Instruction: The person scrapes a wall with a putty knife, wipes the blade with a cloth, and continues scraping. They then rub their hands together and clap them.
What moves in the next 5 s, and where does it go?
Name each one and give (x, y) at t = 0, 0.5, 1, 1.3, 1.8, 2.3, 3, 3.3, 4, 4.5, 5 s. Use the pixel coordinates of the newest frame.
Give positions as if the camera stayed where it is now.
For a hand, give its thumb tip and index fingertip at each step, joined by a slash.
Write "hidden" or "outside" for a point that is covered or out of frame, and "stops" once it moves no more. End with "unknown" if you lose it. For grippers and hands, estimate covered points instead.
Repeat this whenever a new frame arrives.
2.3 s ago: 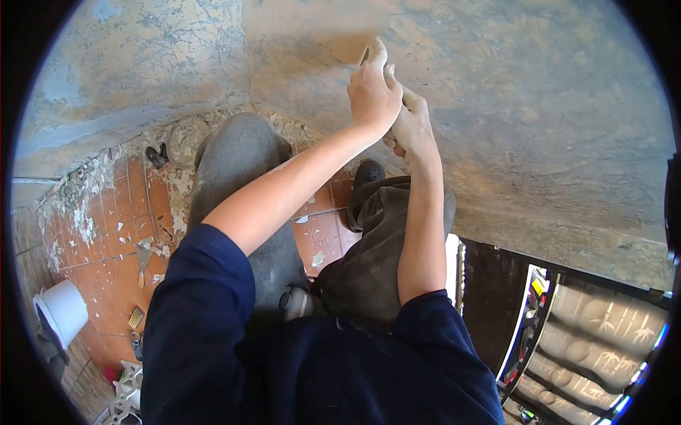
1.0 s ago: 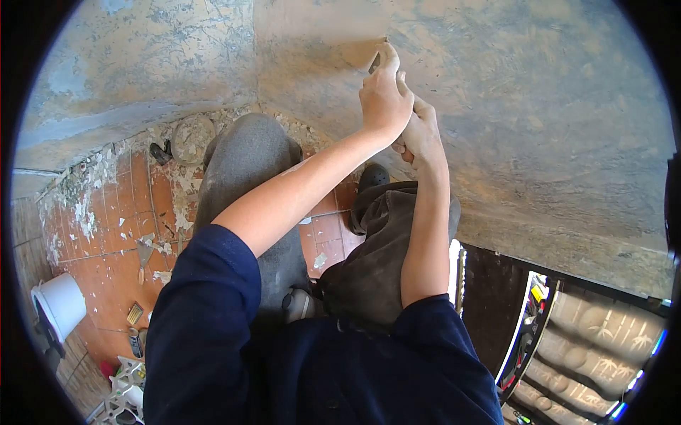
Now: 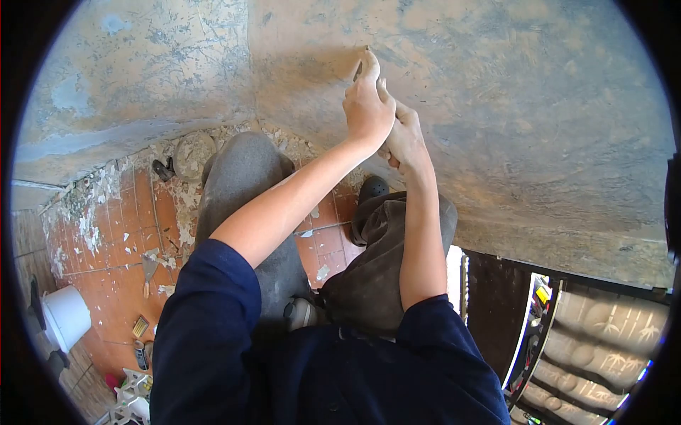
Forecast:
metal putty knife with wooden handle: (370, 90) (374, 90) (376, 88) (371, 83) (371, 82) (400, 115) (344, 95) (466, 123) (506, 250) (407, 328) (396, 328)
left hand: (382, 82)/(365, 47) (387, 82)/(375, 50) (390, 84)/(377, 51) (380, 75)/(368, 42) (380, 78)/(367, 50) (354, 35)/(354, 21) (346, 25)/(356, 18) (342, 23)/(350, 15) (407, 149)/(409, 151) (403, 96)/(405, 92) (243, 124)/(255, 81)
right hand: (382, 102)/(370, 102) (384, 100)/(373, 98) (388, 103)/(377, 97) (383, 98)/(371, 93) (378, 95)/(368, 87) (411, 124)/(397, 118) (357, 104)/(349, 94) (470, 143)/(465, 126) (485, 266)/(516, 247) (400, 322)/(394, 325) (391, 325)/(385, 324)

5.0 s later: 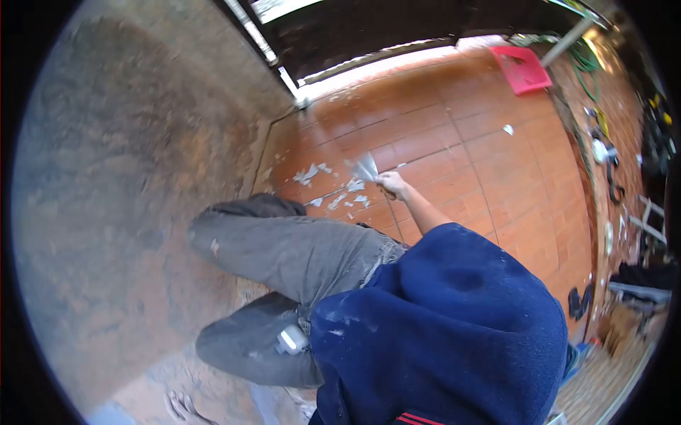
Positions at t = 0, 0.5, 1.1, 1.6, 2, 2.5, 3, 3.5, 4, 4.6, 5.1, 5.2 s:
metal putty knife with wooden handle: (372, 175) (136, 290) (270, 384) (278, 360) (278, 360) (278, 360) (278, 360) (278, 360) (278, 360) hidden hidden hidden
left hand: (166, 396)/(161, 390) (182, 343)/(159, 323) (273, 375)/(277, 375) (286, 349)/(288, 344) (298, 362)/(297, 353) (257, 424)/(232, 413) (180, 392)/(165, 374) (153, 424)/outside unknown
right hand: (373, 179)/(374, 185) (155, 272)/(151, 261) (171, 323)/(168, 313) (184, 300)/(182, 285) (189, 297)/(187, 288) (165, 315)/(166, 303) (176, 387)/(174, 388) outside unknown

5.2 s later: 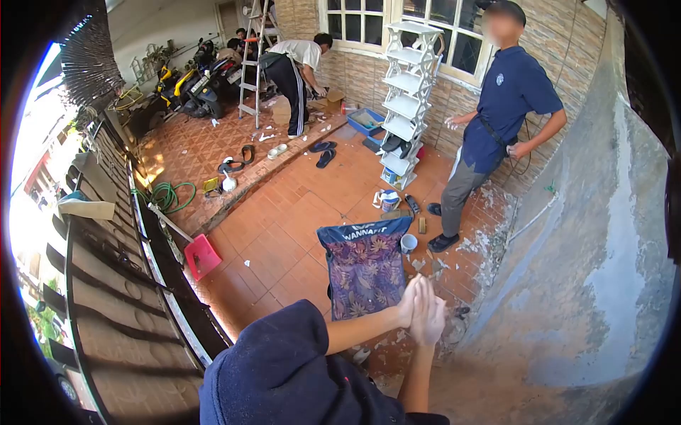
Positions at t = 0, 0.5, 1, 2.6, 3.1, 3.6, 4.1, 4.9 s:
left hand: (417, 274)/(437, 290) (406, 295)/(404, 293) (356, 237)/(354, 225) (269, 219)/(275, 221) (218, 214)/(241, 205) (204, 210)/(227, 199) (214, 187)/(234, 183) (197, 188)/(215, 184)
right hand: (449, 302)/(436, 282) (406, 272)/(394, 253) (355, 232)/(351, 225) (263, 205)/(251, 208) (263, 222)/(249, 224) (245, 183)/(227, 189) (261, 199)/(270, 197) (232, 206)/(233, 207)

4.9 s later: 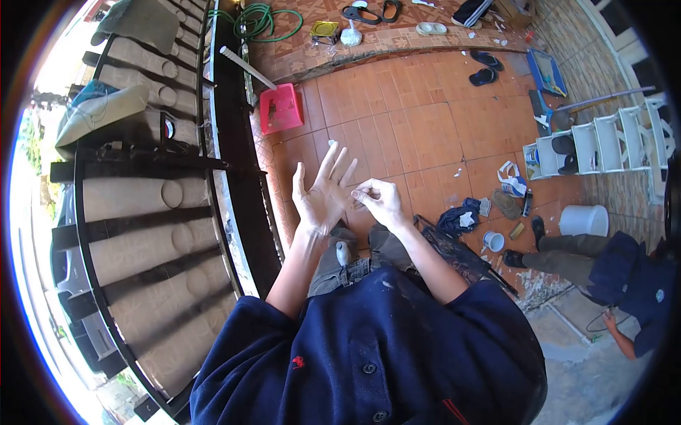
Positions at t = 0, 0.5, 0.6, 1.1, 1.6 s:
left hand: (296, 164)/(337, 146) (277, 175)/(321, 152) (271, 176)/(314, 151) (308, 175)/(331, 151) (352, 191)/(338, 155)
right hand: (354, 193)/(354, 192) (354, 175)/(348, 187) (366, 165)/(351, 178) (344, 183)/(338, 189) (337, 192)/(331, 193)

